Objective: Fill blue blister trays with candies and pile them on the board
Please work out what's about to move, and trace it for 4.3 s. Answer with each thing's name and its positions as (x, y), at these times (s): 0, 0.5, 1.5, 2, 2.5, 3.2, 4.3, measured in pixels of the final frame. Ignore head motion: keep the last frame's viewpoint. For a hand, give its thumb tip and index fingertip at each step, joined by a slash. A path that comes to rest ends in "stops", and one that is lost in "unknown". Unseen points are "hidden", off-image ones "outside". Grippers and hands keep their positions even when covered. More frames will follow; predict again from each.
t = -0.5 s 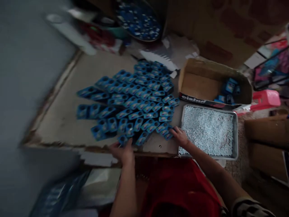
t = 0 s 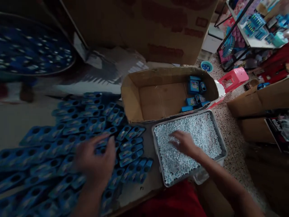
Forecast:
blue candy container: (194, 86) (190, 95) (178, 127) (169, 145) (179, 142) (182, 144) (167, 142)
blue candy container: (203, 87) (201, 84) (178, 133) (172, 149) (179, 147) (183, 151) (168, 149)

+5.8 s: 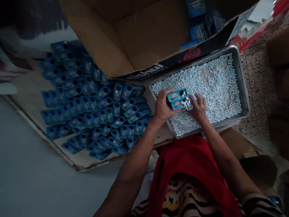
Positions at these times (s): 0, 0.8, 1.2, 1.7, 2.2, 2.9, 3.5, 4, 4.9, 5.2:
blue candy container: (177, 95) (182, 100) (173, 98) (173, 106) (170, 103) (176, 94) (136, 97) (142, 101) stops
blue candy container: (180, 104) (183, 106) (178, 105) (179, 113) (179, 111) (177, 111) (177, 111) (176, 112) (169, 105) (167, 107)
left hand: (181, 107)/(174, 93) (191, 109)/(182, 95) (185, 109)/(172, 97) (182, 119)/(170, 104) (176, 107)/(169, 99) (182, 96)/(178, 88) (140, 94)/(132, 98) (178, 115)/(174, 110) (172, 107)/(167, 102) (171, 111)/(165, 104)
right hand: (186, 109)/(189, 99) (195, 103)/(191, 89) (200, 99)/(208, 90) (194, 98)/(195, 96) (209, 79)/(206, 93) (217, 71)/(213, 84) (202, 97)/(203, 98) (204, 94)/(202, 100) (183, 92)/(180, 88) (184, 95)/(183, 93)

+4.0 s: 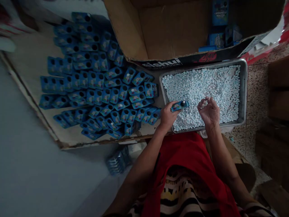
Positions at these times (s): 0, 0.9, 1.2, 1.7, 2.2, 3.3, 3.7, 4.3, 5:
blue candy container: (180, 106) (176, 98) (173, 100) (178, 102) (152, 131) hidden hidden hidden hidden
blue candy container: (207, 49) (207, 49) (207, 49) (207, 49) (207, 49) (199, 51) (167, 6) (190, 61) (193, 88)
blue candy container: (220, 13) (220, 13) (220, 13) (220, 13) (220, 13) (207, 7) outside (204, 75) (197, 99)
left hand: (182, 109)/(179, 103) (178, 101)/(175, 94) (177, 104)/(172, 96) (181, 105)/(178, 98) (155, 137)/(149, 130) (211, 49)/(208, 41) (164, 17)/(154, 5) (189, 70)/(180, 66) (204, 109)/(184, 89)
right hand: (212, 95)/(208, 100) (194, 89)/(191, 84) (191, 93)/(190, 90) (193, 100)/(192, 97) (199, 103)/(201, 99) (207, 21)/(215, 0) (212, 18)/outside (205, 98)/(199, 100) (203, 115)/(208, 107)

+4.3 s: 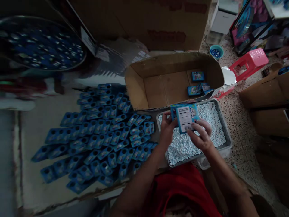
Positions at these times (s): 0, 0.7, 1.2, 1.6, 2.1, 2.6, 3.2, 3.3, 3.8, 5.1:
blue candy container: (177, 112) (181, 126) (174, 128) (173, 130) (170, 131) (192, 126) (184, 131) (182, 131) (184, 132) (170, 131)
blue candy container: (186, 118) (185, 133) (194, 129) (179, 134) (176, 135) (194, 133) (185, 136) (183, 136) (184, 136) (173, 136)
left hand: (177, 117)/(171, 114) (191, 140)/(176, 128) (171, 124)/(171, 123) (175, 130)/(173, 128) (174, 136)/(171, 133) (195, 134)/(193, 125) (187, 139)/(183, 128) (185, 140)/(182, 129) (187, 138)/(183, 128) (175, 139)/(168, 128)
right hand: (191, 132)/(186, 134) (192, 144)/(194, 138) (191, 136)/(193, 128) (179, 145)/(172, 138) (205, 130)/(207, 125) (201, 128)/(194, 125) (203, 128)/(196, 129) (204, 127)/(195, 127) (205, 126)/(192, 126) (186, 117)/(185, 112)

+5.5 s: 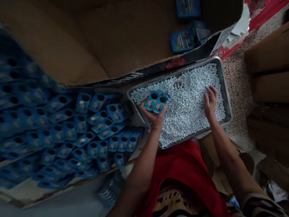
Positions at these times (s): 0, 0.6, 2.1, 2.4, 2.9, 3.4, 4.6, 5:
blue candy container: (151, 101) (171, 93) (162, 101) (159, 109) (158, 111) (155, 104) (151, 110) (151, 110)
blue candy container: (160, 104) (179, 101) (165, 111) (160, 118) (160, 119) (153, 122) (159, 123) (141, 159)
left hand: (166, 104)/(146, 99) (185, 105)/(169, 92) (174, 113)/(158, 101) (169, 121)/(155, 107) (161, 122)/(152, 109) (153, 113)/(150, 104) (161, 127)/(156, 121) (143, 163)/(143, 160)
right hand: (207, 94)/(206, 87) (202, 99)/(197, 101) (190, 103)/(174, 107) (180, 91)/(185, 83) (186, 93)/(182, 97) (187, 83)/(181, 86) (186, 113)/(189, 108) (179, 122)/(180, 109)

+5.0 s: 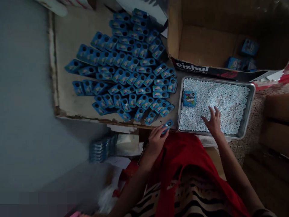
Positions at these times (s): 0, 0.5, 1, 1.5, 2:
blue candy container: (190, 98) (190, 99) (189, 103) (199, 103) (199, 104)
blue candy container: (167, 126) (172, 109) hidden hidden hidden
left hand: (168, 129)/(168, 128) (176, 116)/(176, 110) (186, 105)/(190, 100) (196, 104)/(200, 100) (195, 102)/(201, 100)
right hand: (204, 116)/(209, 107) (187, 104)/(191, 95) (203, 110)/(209, 103) (234, 98)/(224, 102) (227, 101)/(221, 103)

